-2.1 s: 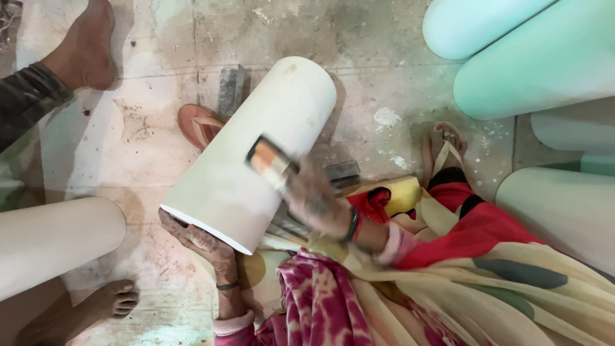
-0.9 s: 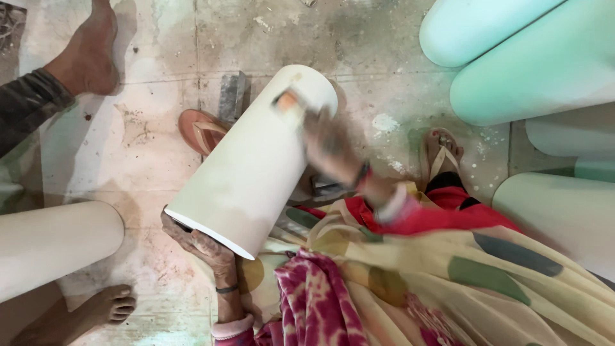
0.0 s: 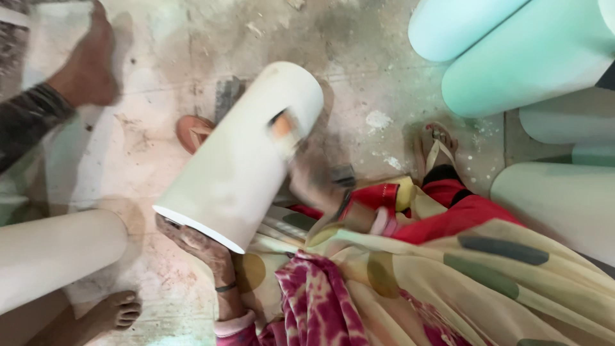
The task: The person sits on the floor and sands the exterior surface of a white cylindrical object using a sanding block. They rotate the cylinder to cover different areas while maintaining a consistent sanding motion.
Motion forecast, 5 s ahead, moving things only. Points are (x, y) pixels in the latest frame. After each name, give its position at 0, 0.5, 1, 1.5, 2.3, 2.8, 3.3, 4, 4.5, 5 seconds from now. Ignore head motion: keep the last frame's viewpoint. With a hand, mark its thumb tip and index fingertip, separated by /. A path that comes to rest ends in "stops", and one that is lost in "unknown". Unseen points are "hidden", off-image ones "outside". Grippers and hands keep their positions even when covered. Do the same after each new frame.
black sandpaper pad: (282, 123) (296, 88) (305, 79) (309, 85) (267, 142) (277, 118) (294, 80) (291, 86) (299, 71) (297, 85)
right hand: (292, 150)/(294, 139) (304, 125)/(301, 121) (309, 115)/(306, 103) (312, 120)/(312, 113) (281, 161)/(280, 148) (287, 144)/(287, 133) (299, 113)/(305, 112) (295, 116)/(299, 119) (315, 104)/(312, 99) (303, 114)/(308, 105)

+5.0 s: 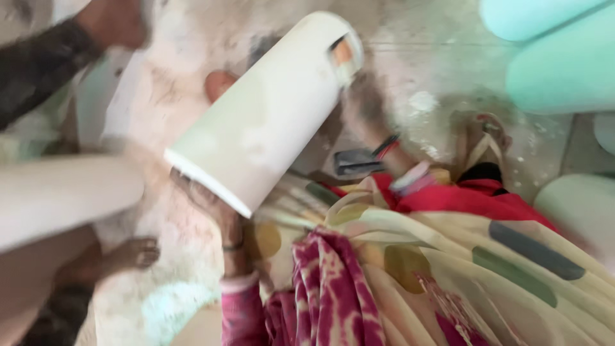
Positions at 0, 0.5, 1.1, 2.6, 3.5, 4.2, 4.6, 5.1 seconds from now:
white cylindrical vase: (264, 113) (265, 102) (264, 101) (306, 141) (291, 138) (304, 151) (325, 155) (320, 155)
black sandpaper pad: (341, 49) (285, 96) (301, 69) (304, 71) (359, 31) (346, 30) (262, 175) (278, 127)
left hand: (202, 182)/(187, 166) (193, 167)/(181, 155) (193, 164)/(180, 150) (251, 205)/(220, 162) (244, 195)/(211, 155) (262, 212)/(230, 174) (285, 242)/(259, 217) (281, 218)/(229, 177)
right hand: (342, 84)/(350, 74) (295, 130)/(310, 112) (312, 109)/(320, 99) (311, 87)/(304, 68) (358, 50)/(361, 25) (355, 33)/(347, 23) (290, 185)/(274, 176) (299, 142)/(286, 131)

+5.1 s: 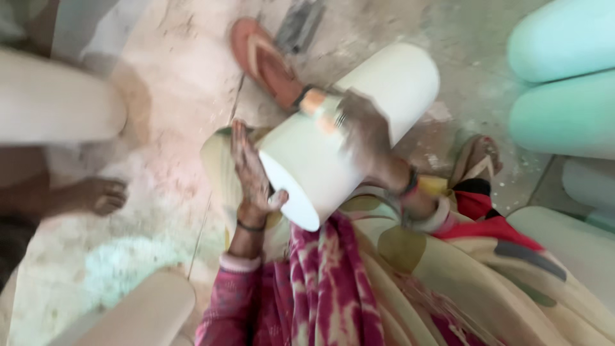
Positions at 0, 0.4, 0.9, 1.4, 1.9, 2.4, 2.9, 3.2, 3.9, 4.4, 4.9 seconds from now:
white cylindrical vase: (344, 136) (337, 125) (338, 118) (328, 101) (330, 95) (331, 97) (339, 113) (345, 116) (336, 102) (330, 95) (329, 89)
black sandpaper pad: (309, 98) (360, 70) (313, 142) (282, 140) (273, 146) (299, 138) (291, 66) (297, 144) (268, 90) (300, 163) (267, 72)
left hand: (288, 189)/(246, 135) (273, 166)/(235, 118) (265, 156)/(235, 114) (245, 139)/(216, 100) (242, 133)/(220, 98) (249, 130)/(223, 97) (271, 144)/(243, 104) (264, 144)/(242, 105) (251, 135)/(227, 100) (241, 127)/(222, 98) (235, 119)/(217, 92)
right hand: (326, 119)/(316, 104) (375, 93)/(374, 70) (320, 159)/(317, 143) (294, 170)/(288, 156) (290, 176)/(283, 159) (300, 169)/(292, 149) (286, 77)/(296, 84) (303, 184)/(299, 160) (282, 95)/(263, 90) (294, 176)/(296, 170) (289, 98)/(273, 83)

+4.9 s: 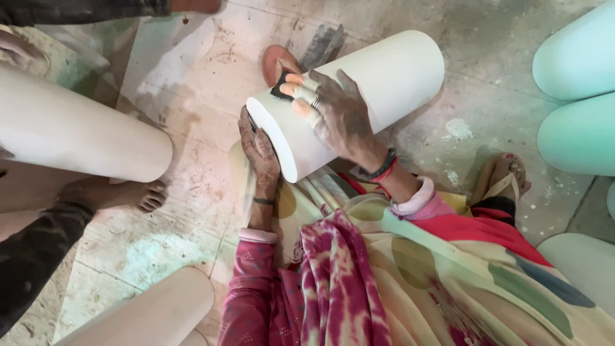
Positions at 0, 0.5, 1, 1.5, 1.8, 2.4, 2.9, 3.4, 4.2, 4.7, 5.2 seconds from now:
white cylindrical vase: (346, 104) (346, 103) (350, 119) (362, 137) (361, 130) (336, 124) (340, 115) (342, 124) (356, 146) (353, 143) (356, 133)
black sandpaper pad: (285, 86) (304, 132) (361, 60) (375, 75) (443, 54) (420, 63) (274, 125) (328, 87) (352, 90) (367, 86) (300, 148)
left hand: (258, 129)/(247, 106) (263, 129)/(248, 105) (270, 143)/(258, 110) (288, 165)/(275, 129) (281, 147)/(268, 121) (253, 132)/(244, 101) (252, 134)/(238, 111) (258, 143)/(246, 109) (285, 176)/(267, 129) (280, 170)/(264, 126) (279, 159)/(256, 125)
right hand: (303, 108)/(292, 96) (307, 157)/(300, 137) (367, 65)/(357, 59) (386, 79)/(381, 73) (434, 57)/(446, 45) (418, 80)/(425, 66) (293, 163)/(283, 136) (338, 119)/(341, 92) (366, 100)/(362, 90) (385, 105)/(383, 90) (311, 182)/(300, 159)

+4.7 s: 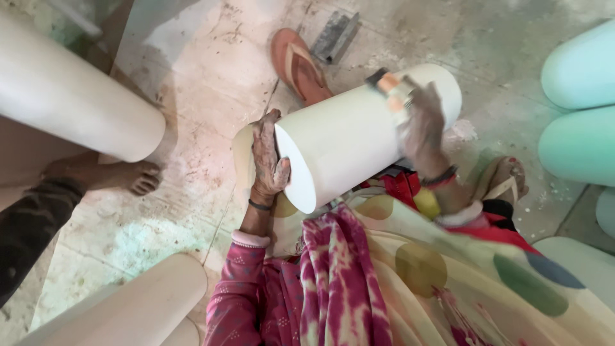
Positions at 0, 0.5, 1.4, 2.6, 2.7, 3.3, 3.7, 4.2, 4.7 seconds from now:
white cylindrical vase: (362, 136) (365, 126) (365, 123) (356, 130) (356, 129) (354, 145) (365, 137) (368, 139) (370, 127)
black sandpaper pad: (380, 79) (311, 138) (300, 122) (396, 70) (341, 99) (395, 65) (299, 148) (306, 105) (290, 121)
left hand: (287, 159)/(272, 113) (286, 148)/(263, 112) (282, 145)/(263, 109) (283, 145)/(266, 103) (283, 149)/(264, 103) (295, 163)/(269, 117) (290, 166)/(262, 126) (291, 162)/(273, 119) (287, 156)/(265, 116)
right hand: (396, 100)/(394, 85) (320, 173)/(311, 149) (307, 159)/(302, 133) (407, 94)/(409, 77) (352, 141)/(351, 113) (403, 78)/(396, 67) (314, 190)/(306, 160) (329, 117)/(313, 101) (308, 155)/(302, 131)

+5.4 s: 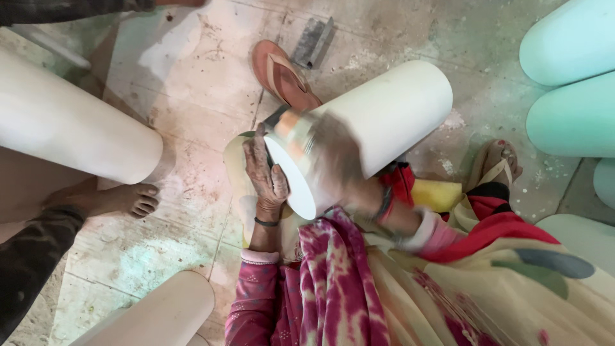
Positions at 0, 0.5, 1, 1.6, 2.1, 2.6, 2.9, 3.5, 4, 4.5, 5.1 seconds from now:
white cylindrical vase: (359, 135) (350, 139) (344, 131) (340, 133) (339, 135) (338, 142) (343, 148) (350, 153) (362, 158) (353, 157) (340, 146)
black sandpaper pad: (277, 119) (415, 57) (350, 100) (332, 117) (341, 96) (374, 76) (377, 78) (350, 99) (314, 129) (396, 74) (419, 64)
left hand: (279, 164)/(260, 127) (277, 166)/(261, 128) (265, 165)/(250, 133) (263, 166)/(247, 134) (266, 166)/(251, 134) (270, 174)/(247, 144) (275, 183)/(269, 146) (284, 189)/(265, 150) (293, 200)/(278, 159) (289, 192)/(281, 157) (272, 176)/(261, 145)
right hand: (290, 145)/(288, 128) (420, 67)/(418, 53) (361, 135)/(358, 114) (339, 152)/(334, 131) (345, 131)/(346, 113) (387, 102)/(377, 78) (411, 83)/(405, 64) (373, 123)/(363, 107) (344, 152)/(333, 140) (401, 92)/(395, 78) (410, 88)/(420, 68)

